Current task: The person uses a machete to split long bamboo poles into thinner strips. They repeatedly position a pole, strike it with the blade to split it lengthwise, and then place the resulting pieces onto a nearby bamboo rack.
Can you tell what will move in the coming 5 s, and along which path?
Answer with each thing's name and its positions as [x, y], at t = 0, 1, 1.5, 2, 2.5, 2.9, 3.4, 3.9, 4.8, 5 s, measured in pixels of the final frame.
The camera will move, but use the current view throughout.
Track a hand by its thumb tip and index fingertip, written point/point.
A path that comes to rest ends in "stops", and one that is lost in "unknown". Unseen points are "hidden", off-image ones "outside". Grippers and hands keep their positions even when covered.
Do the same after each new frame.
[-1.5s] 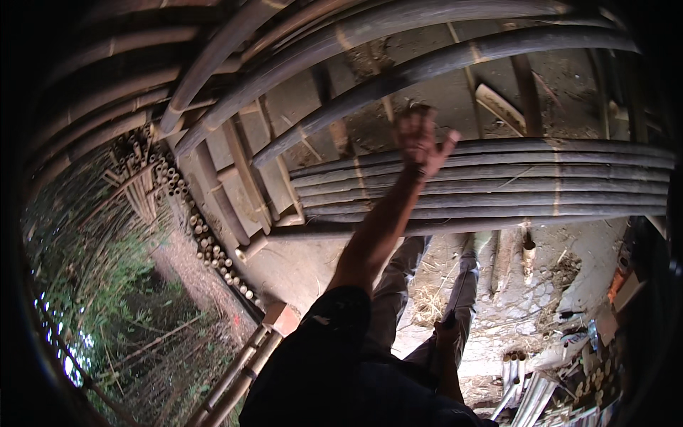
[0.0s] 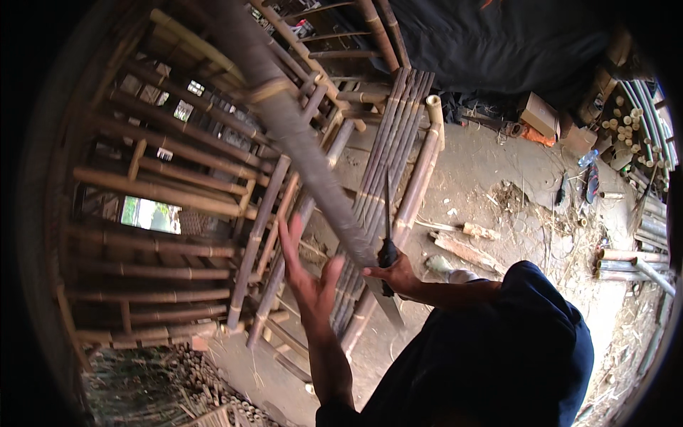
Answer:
machete with black handle: [387, 219] [466, 310] [469, 311] [526, 322] [553, 326] [541, 426] hidden [572, 365] hidden hidden
long split bamboo length: [315, 171] outside outside outside outside hidden hidden hidden hidden hidden
left hand: [335, 255]/[282, 227] [398, 416]/outside unknown
right hand: [363, 273]/[377, 258] [488, 317]/[484, 308] [506, 332]/[503, 312] [568, 307]/[568, 306] [558, 343]/[559, 338] [559, 426]/[563, 415] unknown

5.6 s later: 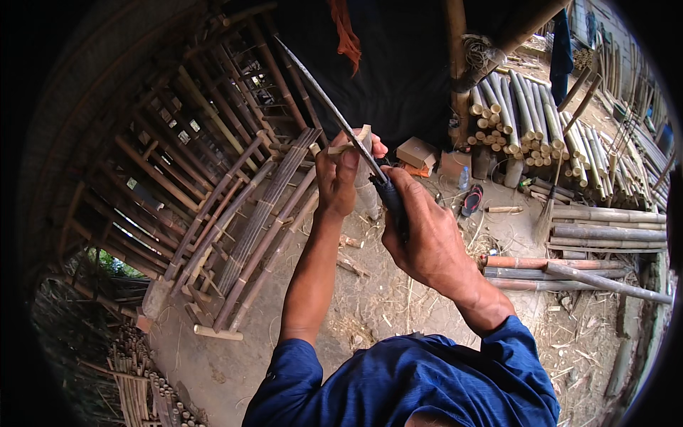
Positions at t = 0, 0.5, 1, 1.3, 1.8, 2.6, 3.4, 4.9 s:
machete with black handle: [348, 131] [347, 130] [369, 111] [374, 105] [371, 170] [332, 101] [402, 212] [391, 310]
long split bamboo length: [363, 179] [363, 182] [376, 158] [376, 131] [361, 159] [338, 128] [352, 106] [303, 262]
left hand: [346, 149]/[376, 145] [347, 150]/[376, 144] [249, 91]/[227, 48] outside [315, 90]/[332, 82] [315, 11]/[286, 15] [291, 18]/[269, 23] [310, 254]/[307, 260]
right hand: [395, 223]/[392, 167] [395, 224]/[393, 168] [410, 205]/[412, 156] [411, 198]/[414, 155] [393, 220]/[395, 196] [376, 147]/[369, 127] [403, 229]/[405, 226] [395, 329]/[392, 330]

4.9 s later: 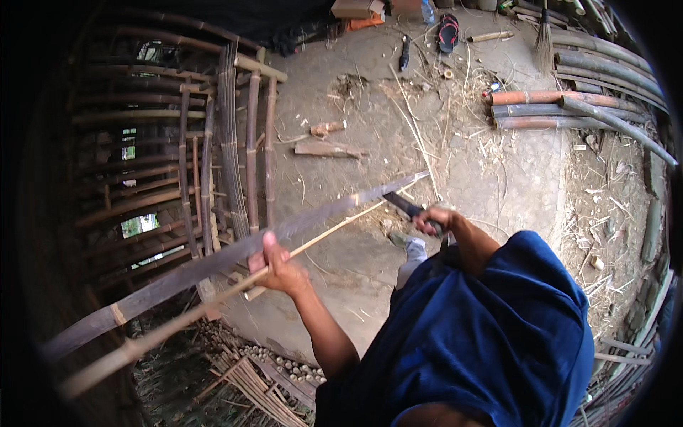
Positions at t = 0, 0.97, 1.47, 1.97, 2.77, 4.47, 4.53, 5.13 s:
machete with black handle: [404, 205] [316, 215] [231, 268] [197, 238] [187, 155] [211, 138] [214, 136] [262, 145]
long split bamboo length: [267, 251] [199, 234] [166, 285] [157, 242] [201, 164] [212, 170] [211, 168] [228, 154]
left hand: [268, 235]/[270, 244] [232, 253]/[228, 252] [181, 292]/[181, 290] [162, 238]/[165, 243] [237, 227]/[250, 225] [204, 199]/[210, 209] [201, 198]/[208, 206] [217, 190]/[221, 197]
right hand: [417, 227]/[414, 227] [312, 250]/[305, 215] [237, 291]/[230, 263] [208, 265]/[204, 251] [191, 174]/[193, 172] [208, 150]/[214, 152] [212, 149]/[218, 151] [259, 162]/[262, 164]

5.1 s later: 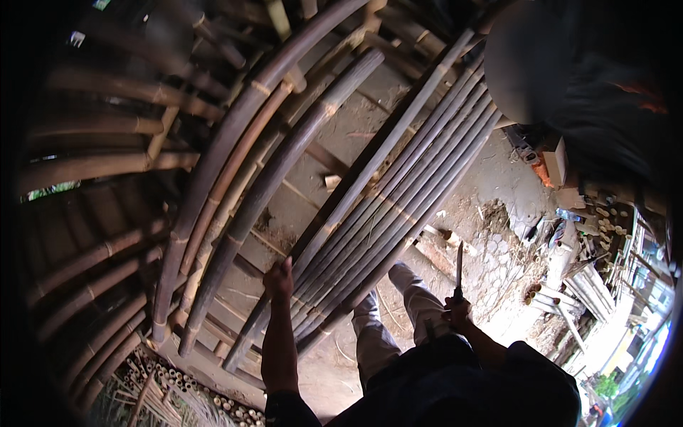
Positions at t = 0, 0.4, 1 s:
long split bamboo length: [347, 195] [327, 212] [323, 234]
left hand: [289, 257]/[284, 265] [325, 205]/[318, 220] [333, 204]/[331, 219]

